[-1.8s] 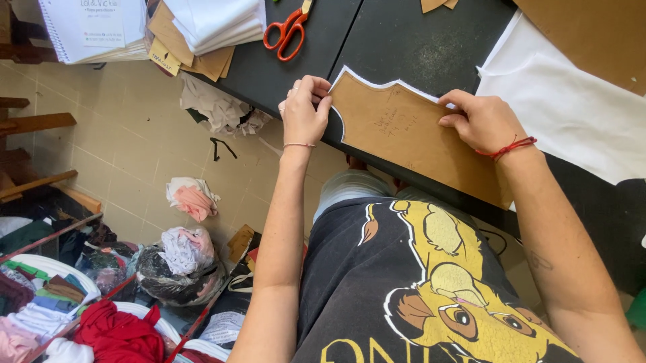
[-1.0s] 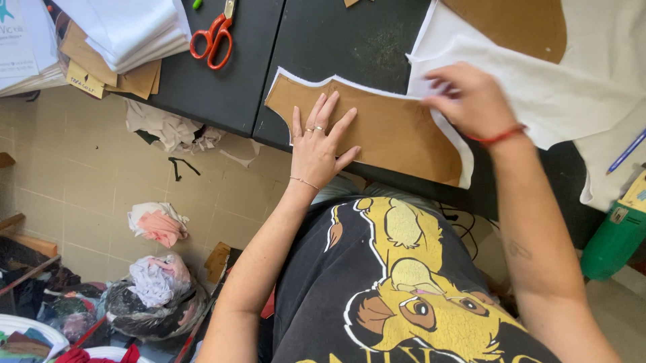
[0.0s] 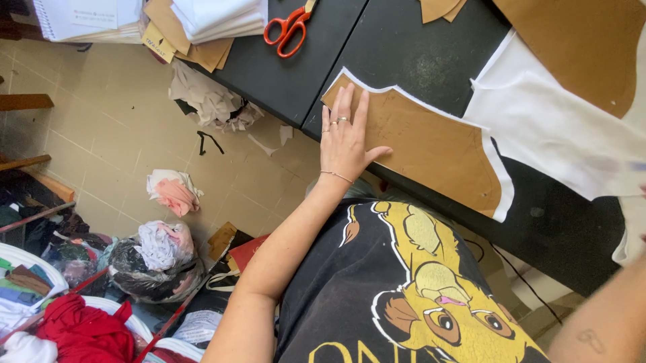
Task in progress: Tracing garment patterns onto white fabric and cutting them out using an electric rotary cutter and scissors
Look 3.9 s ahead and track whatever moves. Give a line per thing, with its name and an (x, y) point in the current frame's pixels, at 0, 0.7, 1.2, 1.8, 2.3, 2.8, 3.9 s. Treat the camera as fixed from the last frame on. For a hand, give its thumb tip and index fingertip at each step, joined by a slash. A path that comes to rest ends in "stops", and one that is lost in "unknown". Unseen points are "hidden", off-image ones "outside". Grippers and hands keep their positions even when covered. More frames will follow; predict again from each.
blue pen: (583, 192) (366, 93) (419, 103) (481, 140) (520, 170) (537, 228) (582, 212)
left hand: (388, 155)/(367, 94) (388, 157)/(350, 93) (390, 157)/(352, 93) (391, 157)/(354, 93) (457, 171)/(472, 164) (455, 197)/(489, 182) (331, 59)/(336, 50)

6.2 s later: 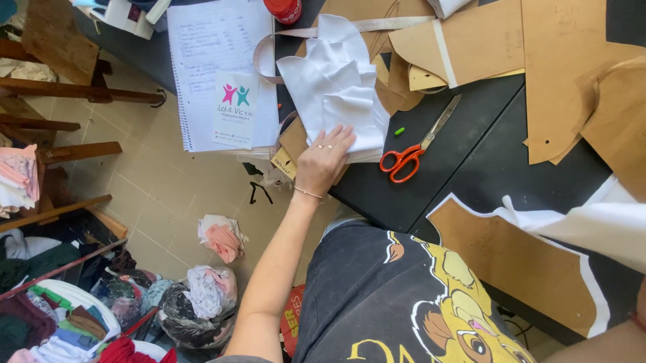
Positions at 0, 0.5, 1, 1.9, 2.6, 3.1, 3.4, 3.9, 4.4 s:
bunch of cut white fabric pieces: (333, 91) (215, 52) (311, 88) (218, 41) (252, 75) stops
white fabric cutout: hidden hidden (563, 197) (559, 202) (552, 61) (367, 106) (365, 128) (340, 122) (340, 122)
folded white fabric cutout: hidden hidden hidden (338, 113) (353, 102) (342, 179) (334, 92) (338, 44) (338, 44)
left hand: (349, 149)/(355, 135) (204, 88)/(202, 74) (311, 132)/(318, 119) (190, 75)/(181, 60) (337, 86)/(329, 77) (346, 232)/(329, 233) (335, 229)/(331, 229) (403, 133)/(411, 120) (452, 222)/(454, 201)

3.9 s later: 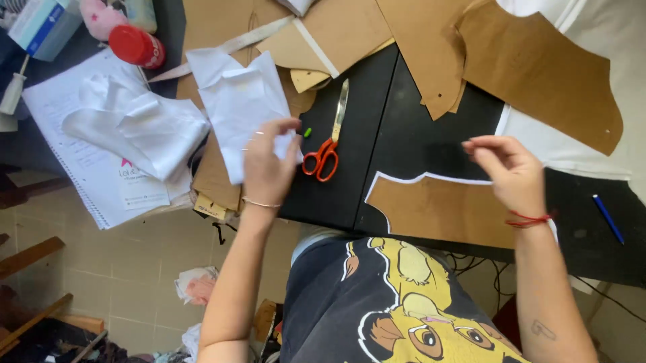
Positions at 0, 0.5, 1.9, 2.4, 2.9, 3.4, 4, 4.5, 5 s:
green electric rotary cutter: hidden outside outside (585, 316) (575, 309) (579, 302) (589, 285) (595, 265) (596, 251)
left hand: (297, 138)/(298, 124) (389, 198)/(380, 179) unknown
right hand: (478, 150)/(474, 144) outside (634, 318)/(633, 297) (574, 330)/(577, 307) (554, 321)/(573, 303) (556, 307)/(575, 291) (569, 295)/(585, 273) (583, 281)/(589, 255) (587, 270)/(589, 237)

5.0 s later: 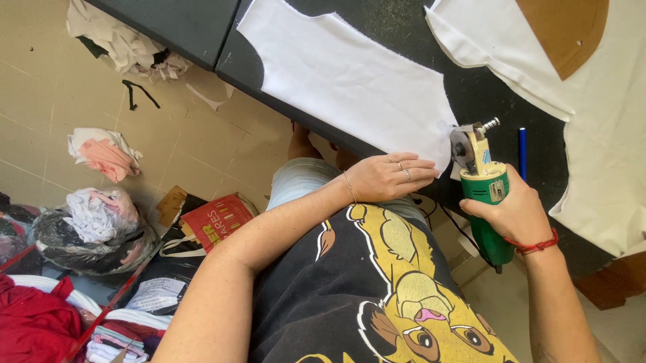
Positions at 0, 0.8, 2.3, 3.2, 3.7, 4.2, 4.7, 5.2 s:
green electric rotary cutter: (485, 189) (479, 153) (499, 86) (465, 65) (440, 51) (417, 35) (393, 20) outside
left hand: (420, 186)/(434, 181) (418, 182)/(431, 180) (390, 113)/(400, 102) (382, 111)/(393, 102) (381, 110)/(392, 99) (386, 113)/(392, 101) (383, 114)/(389, 103) (255, 58)/(252, 41)
right hand: (464, 205)/(485, 173) (458, 175)/(480, 140) (496, 122)/(498, 79) (463, 104)/(469, 65) (437, 90)/(445, 49) (416, 76)/(424, 32) (394, 60)/(403, 18) (429, 19)/outside

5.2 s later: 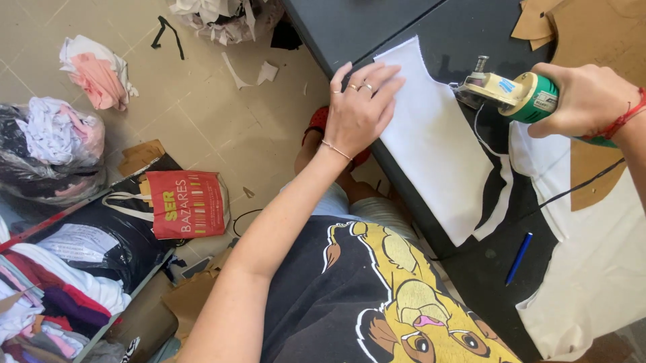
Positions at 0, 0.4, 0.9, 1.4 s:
green electric rotary cutter: (531, 99) (525, 85) (514, 83) (514, 86)
right hand: (532, 133)/(532, 91) (533, 117)/(528, 74) (521, 117)/(515, 74) (522, 118)/(516, 77)

